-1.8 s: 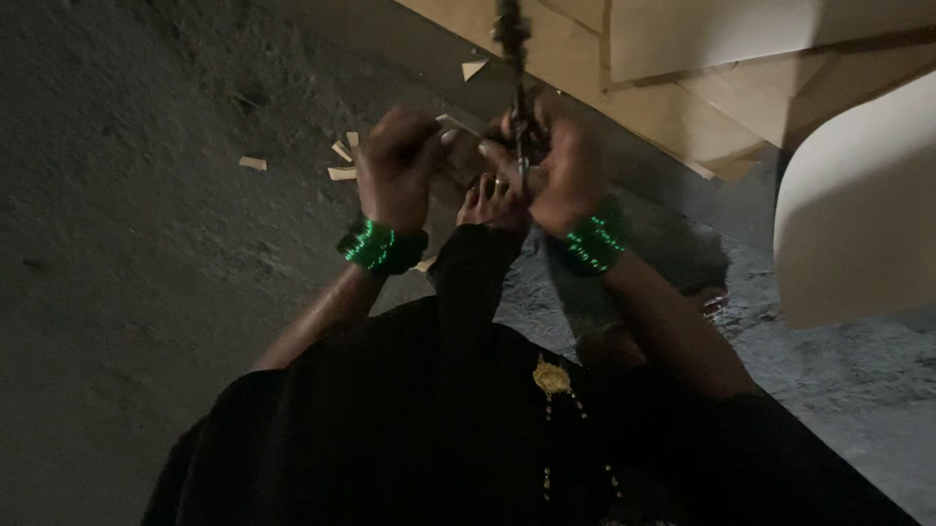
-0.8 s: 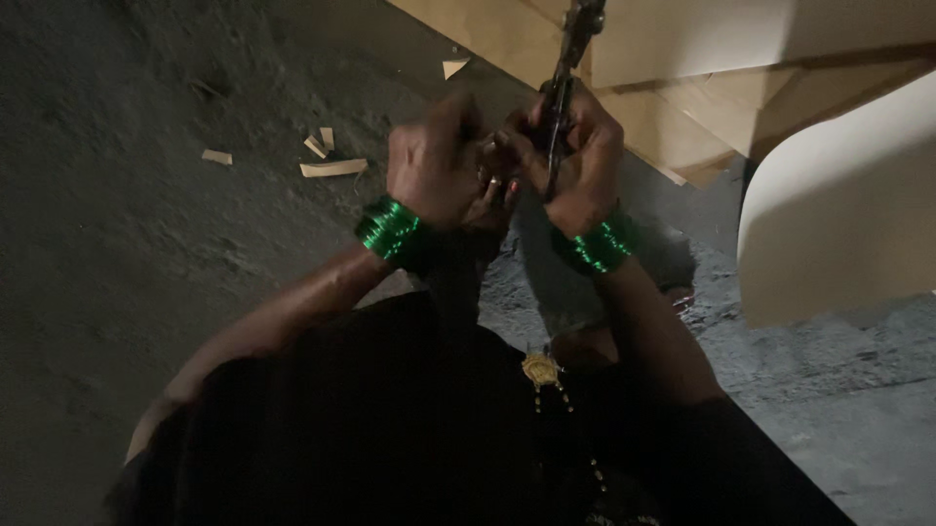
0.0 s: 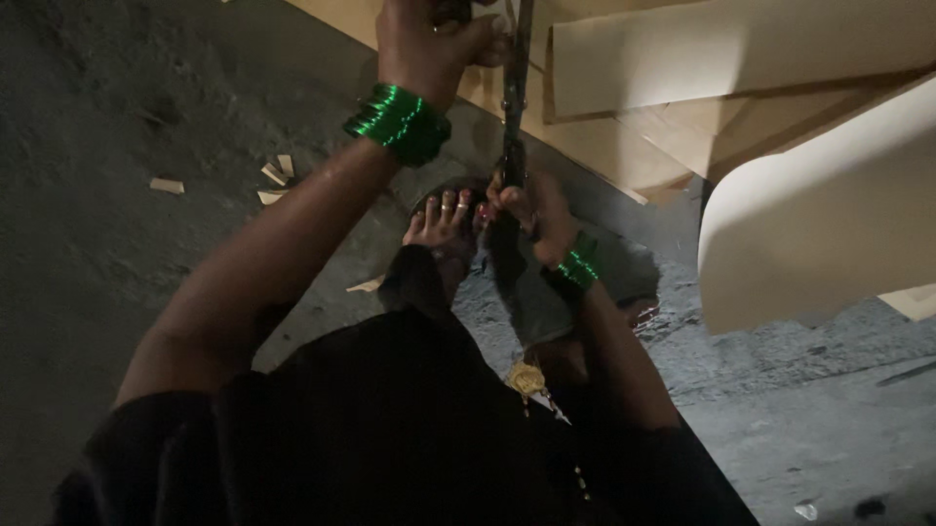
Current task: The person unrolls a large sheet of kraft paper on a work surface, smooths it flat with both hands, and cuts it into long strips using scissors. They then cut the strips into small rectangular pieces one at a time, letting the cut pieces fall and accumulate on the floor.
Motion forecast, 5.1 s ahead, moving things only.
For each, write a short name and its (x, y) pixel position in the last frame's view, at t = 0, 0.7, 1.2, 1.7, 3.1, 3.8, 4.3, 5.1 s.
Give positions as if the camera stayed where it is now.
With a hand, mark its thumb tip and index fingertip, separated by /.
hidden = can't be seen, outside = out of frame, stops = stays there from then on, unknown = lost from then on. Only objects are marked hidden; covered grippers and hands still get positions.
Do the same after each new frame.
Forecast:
large metal scissors: (513, 99) (506, 107) (417, 176) (289, 242) (642, 90) (640, 90) (624, 104) (641, 158)
folded kraft paper strip: (497, 29) (488, 54) (396, 148) (262, 260) (522, 174) (521, 180) (527, 186) (513, 177)
left hand: (494, 22)/outside (488, 58)/(487, 36) (388, 158)/(379, 143) (260, 264)/(250, 247) (520, 153)/(533, 95) (518, 163)/(533, 100) (524, 177)/(545, 91) (500, 176)/(511, 173)
right hand: (510, 192)/(500, 192) (487, 195)/(487, 199) (441, 267)/(447, 243) (346, 279)/(362, 249) (534, 190)/(571, 166) (543, 194)/(570, 165) (537, 193)/(554, 175) (547, 190)/(550, 186)

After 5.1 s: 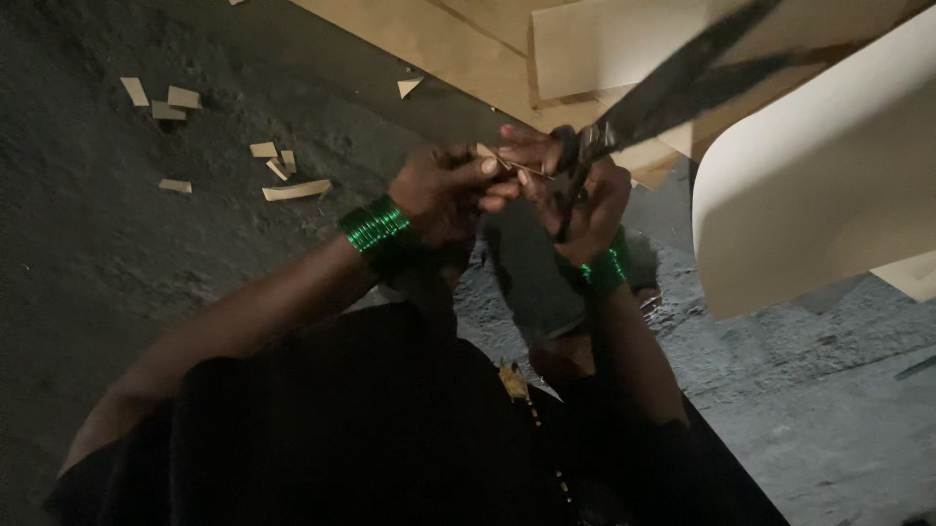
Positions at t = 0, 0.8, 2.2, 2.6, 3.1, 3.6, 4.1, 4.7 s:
large metal scissors: (622, 129) (548, 104) (497, 115) (499, 114) (500, 111) (485, 121) stops
folded kraft paper strip: (505, 161) (471, 35) (483, 50) (486, 56) (486, 55) (496, 40) (488, 56) (490, 47)
left hand: (493, 162)/(504, 161) (460, 56)/(452, 40) (479, 46)/(478, 61) (479, 54)/(478, 66) (486, 63)/(484, 61) (487, 58)/(474, 69) (480, 70)/(468, 87) (476, 64)/(470, 75)
right hand: (537, 166)/(540, 163) (530, 200)/(534, 176) (492, 198)/(501, 200) (500, 184)/(499, 190) (506, 202)/(503, 199) (502, 231)/(497, 206) (465, 207)/(459, 206) (480, 235)/(478, 227)

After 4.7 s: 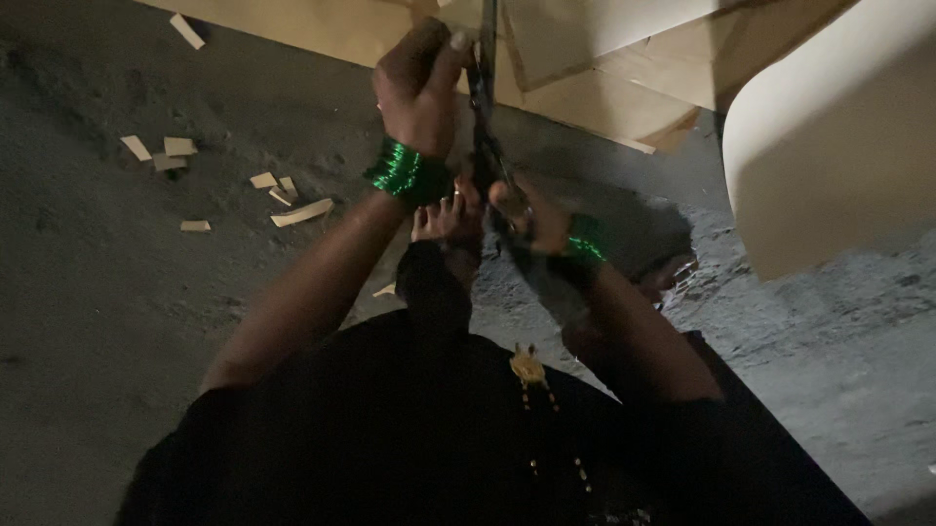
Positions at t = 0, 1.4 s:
large metal scissors: (483, 99) (599, 74)
folded kraft paper strip: (464, 22) (463, 92)
left hand: (451, 45)/(448, 56) (458, 138)/(465, 132)
right hand: (496, 213)/(493, 204) (507, 138)/(529, 125)

